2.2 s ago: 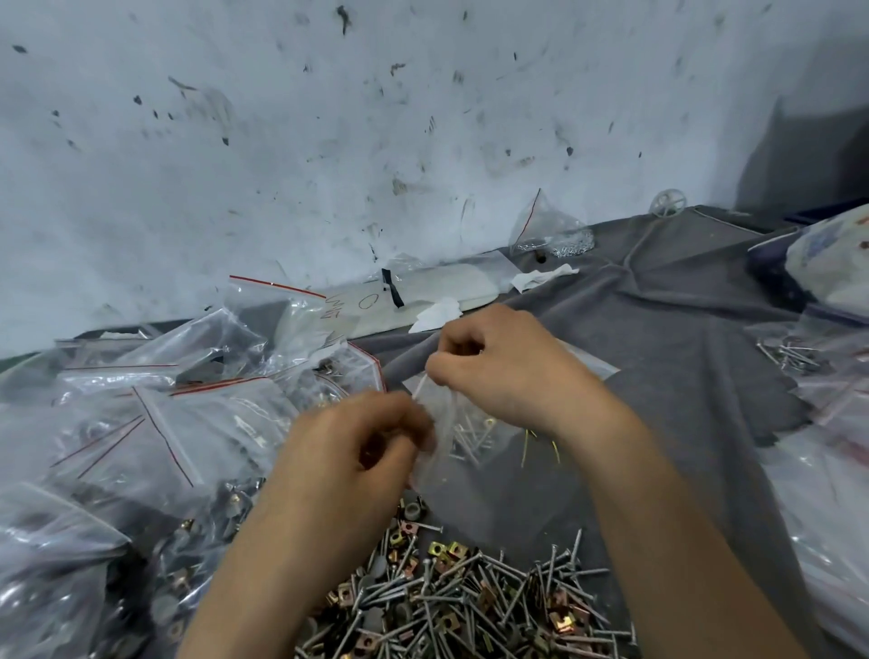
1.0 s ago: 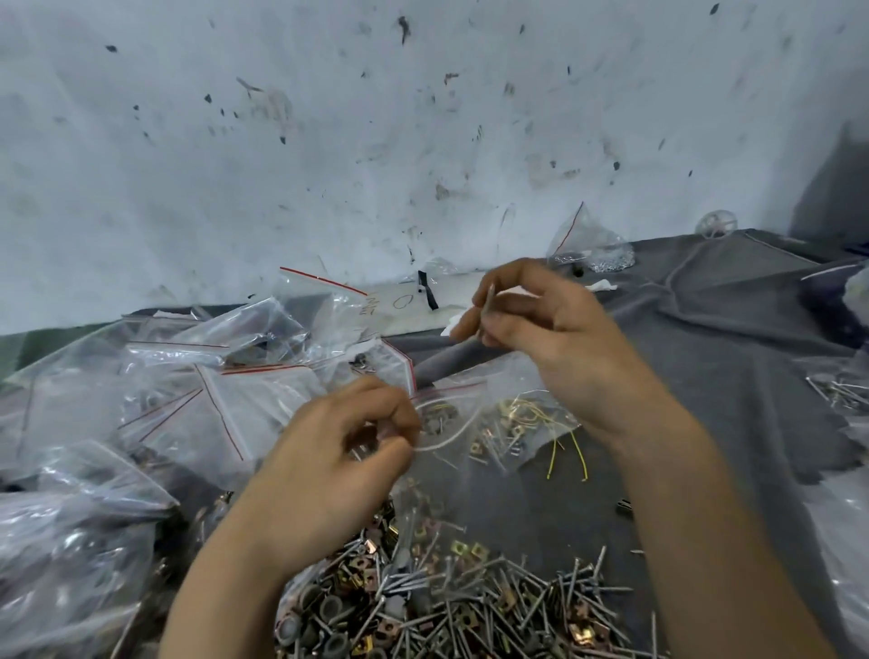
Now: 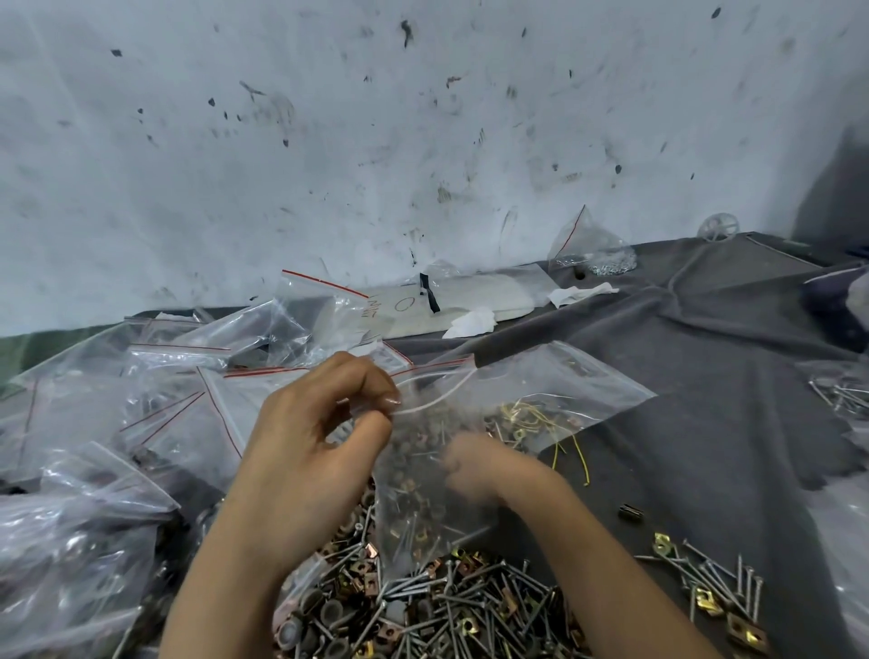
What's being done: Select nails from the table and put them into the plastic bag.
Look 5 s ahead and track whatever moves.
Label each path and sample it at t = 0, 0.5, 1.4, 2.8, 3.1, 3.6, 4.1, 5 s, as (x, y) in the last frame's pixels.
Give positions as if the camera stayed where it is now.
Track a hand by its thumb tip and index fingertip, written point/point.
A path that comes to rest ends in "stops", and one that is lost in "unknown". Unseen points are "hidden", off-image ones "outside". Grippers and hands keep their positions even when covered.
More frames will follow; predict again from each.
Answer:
clear zip bag with red stripe: (432, 462) (432, 463) (420, 447) (402, 423) (393, 426) (422, 437) (448, 455) (391, 425)
steel nail: hidden hidden hidden hidden hidden (485, 364) (445, 343) hidden
left hand: (383, 418)/(398, 420) (384, 417)/(404, 406) (378, 395)/(395, 381) (346, 376)/(369, 367) (344, 377)/(363, 376) (383, 387)/(398, 389) (415, 399)/(424, 404) (340, 367)/(358, 368)
right hand: (453, 474)/(453, 486) (461, 465)/(452, 460) (487, 375)/(473, 371) (470, 480)/(473, 474) (450, 525)/(455, 513) (489, 375)/(475, 366) (434, 349)/(426, 336) (440, 516)/(441, 512)

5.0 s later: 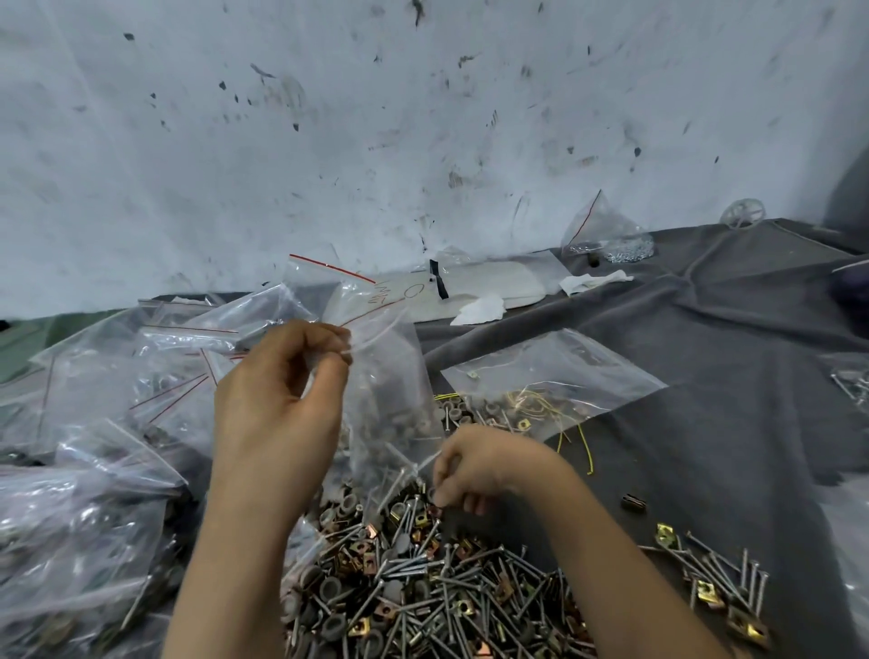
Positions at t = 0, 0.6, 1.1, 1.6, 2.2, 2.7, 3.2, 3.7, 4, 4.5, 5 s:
clear zip bag with red stripe: (387, 408) (381, 410) (388, 406) (430, 429) (363, 389) (371, 394) (398, 426) (420, 430) (389, 410) (405, 424) (396, 419)
left hand: (336, 349)/(354, 350) (332, 345)/(351, 352) (332, 365)/(355, 367) (384, 373)/(401, 378) (299, 347)/(326, 343) (308, 350)/(335, 348) (363, 371)/(381, 375) (383, 366)/(404, 368) (339, 355)/(364, 352) (369, 363)/(390, 367) (352, 357)/(376, 359)
right hand: (440, 500)/(441, 496) (415, 501)/(407, 482) (437, 446)/(435, 446) (431, 315)/(440, 315) (402, 516)/(390, 505) (427, 501)/(420, 510) (467, 299)/(478, 314) (466, 289)/(472, 318) (457, 518)/(459, 495) (471, 358)/(476, 355) (470, 341)/(449, 341)

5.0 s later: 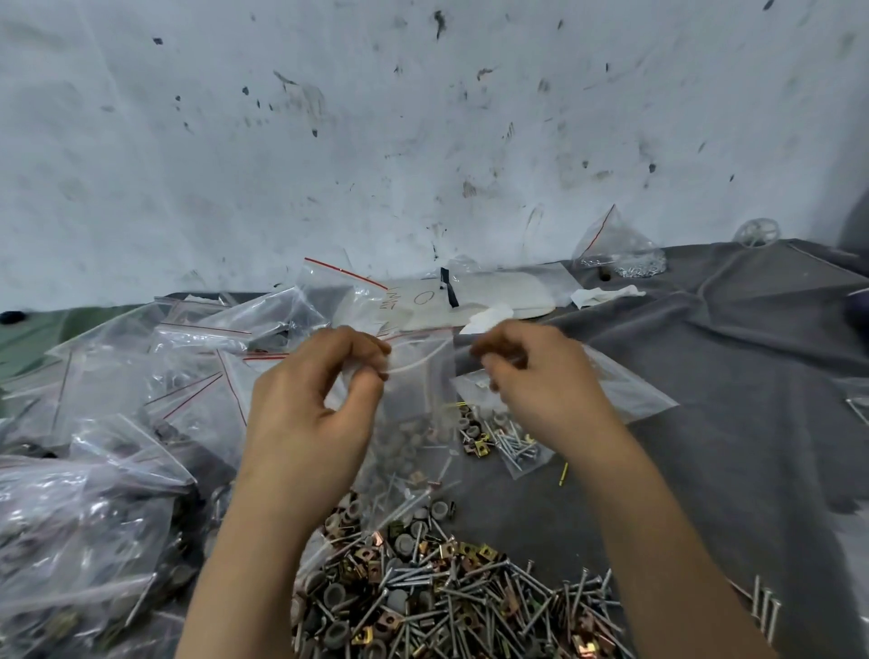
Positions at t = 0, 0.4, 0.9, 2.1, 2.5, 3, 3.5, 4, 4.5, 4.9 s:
clear zip bag with red stripe: (410, 428) (389, 420) (423, 436) (397, 428) (421, 431) (422, 431) (409, 427) (425, 434) (396, 418) (366, 406)
left hand: (369, 365)/(392, 367) (342, 365)/(372, 360) (385, 377)/(406, 379) (362, 364)/(383, 367) (382, 372)/(405, 375) (385, 371)/(403, 378) (367, 368)/(392, 371) (388, 376)/(408, 379) (347, 357)/(371, 359) (308, 353)/(337, 347)
right hand: (483, 352)/(463, 351) (452, 508)/(449, 495) (469, 352)/(456, 338) (460, 550)/(462, 524) (477, 352)/(469, 346) (477, 323)/(456, 316) (449, 495)/(440, 495) (462, 329)/(467, 320) (461, 398)/(446, 402) (427, 479)/(408, 477)

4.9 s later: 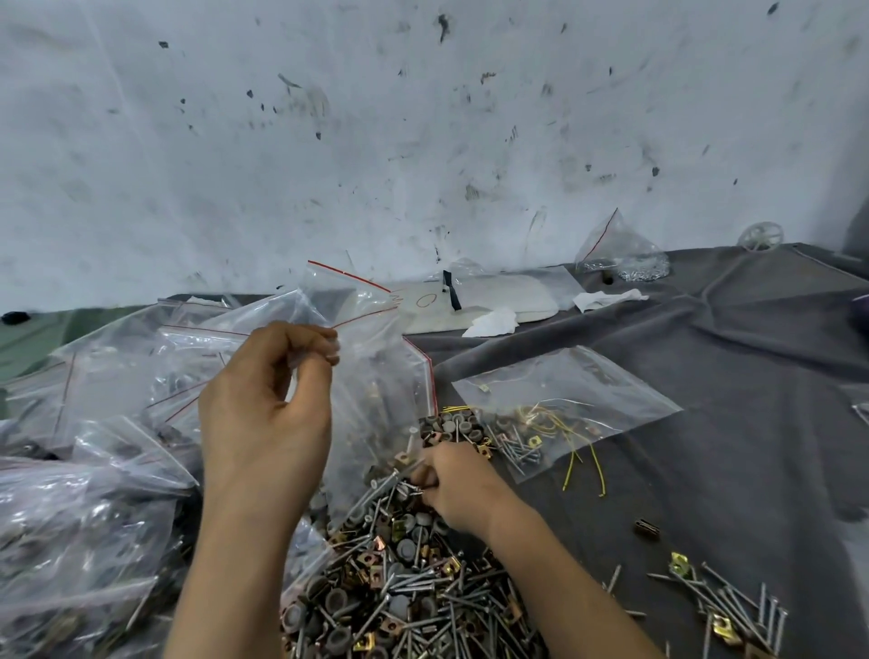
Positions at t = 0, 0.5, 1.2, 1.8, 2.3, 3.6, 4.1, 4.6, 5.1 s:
clear zip bag with red stripe: (369, 410) (389, 421) (429, 439) (432, 452) (431, 440) (419, 438) (419, 441) (407, 441) (408, 441)
left hand: (312, 356)/(341, 351) (338, 365)/(364, 366) (394, 381)/(416, 385) (408, 390)/(425, 403) (385, 370)/(412, 377) (375, 372)/(399, 378) (378, 376)/(401, 382) (369, 375)/(393, 383) (368, 378)/(391, 384)
right hand: (430, 483)/(410, 481) (467, 399)/(452, 395) (501, 336)/(470, 339) (457, 343)/(463, 358) (478, 403)/(477, 413) (464, 327)/(466, 306) (504, 420)/(505, 418) (474, 575)/(471, 550) (485, 481)/(467, 472)

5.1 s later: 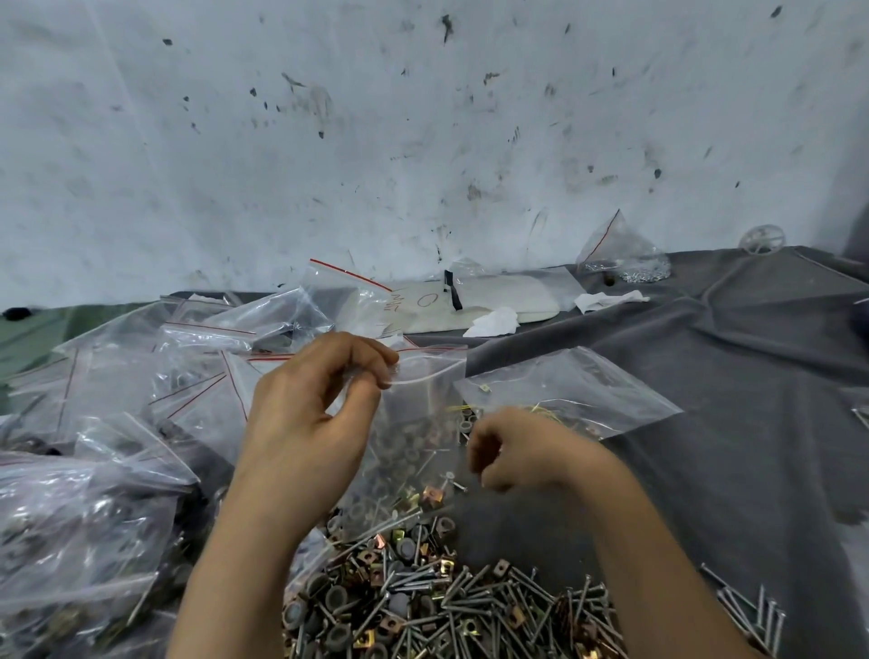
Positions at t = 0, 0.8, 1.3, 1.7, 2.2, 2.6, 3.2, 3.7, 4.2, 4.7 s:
clear zip bag with red stripe: (410, 439) (430, 440) (450, 435) (367, 450) (385, 447) (422, 436) (377, 418) (385, 420) (414, 441) (431, 449)
round grey cap: hidden hidden hidden hidden hidden hidden hidden hidden (451, 330) (448, 353)
left hand: (371, 376)/(393, 382) (399, 375)/(418, 384) (404, 373)/(431, 375) (357, 354)/(360, 372) (384, 352)/(370, 380) (422, 373)/(421, 384) (352, 335)/(354, 347) (354, 332)/(355, 351) (409, 351)/(403, 363) (433, 357)/(432, 371)
right hand: (485, 480)/(468, 471) (455, 373)/(453, 365) (498, 361)/(494, 349) (463, 483)/(445, 482) (444, 527)/(441, 512) (489, 319)/(490, 310) (436, 451)/(418, 433) (443, 483)/(434, 481) (445, 333)/(460, 328) (443, 345)/(428, 325)

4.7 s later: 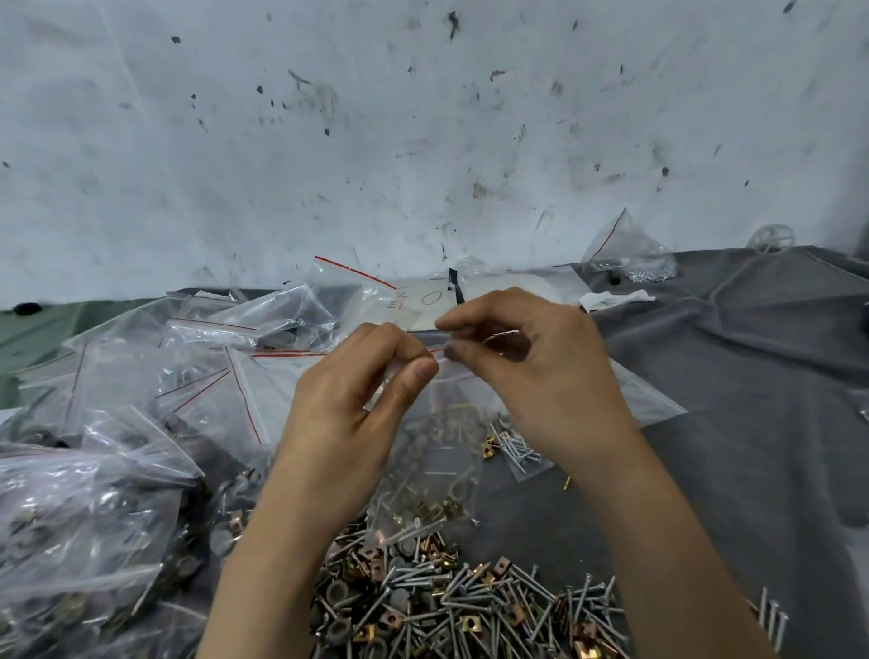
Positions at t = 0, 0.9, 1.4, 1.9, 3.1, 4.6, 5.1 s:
clear zip bag with red stripe: (432, 446) (342, 438) (361, 439) (418, 464) (403, 458) (386, 429) (382, 425)
left hand: (434, 354)/(433, 368) (348, 360)/(332, 372) (369, 376)/(356, 384) (428, 384)/(421, 385) (391, 374)/(394, 379) (372, 364)/(375, 367) (366, 360)/(372, 362)
right hand: (445, 343)/(430, 322) (406, 519)/(405, 502) (413, 497)/(402, 493) (440, 343)/(439, 348) (420, 349)/(413, 341) (450, 459)/(453, 468) (416, 515)/(419, 502)

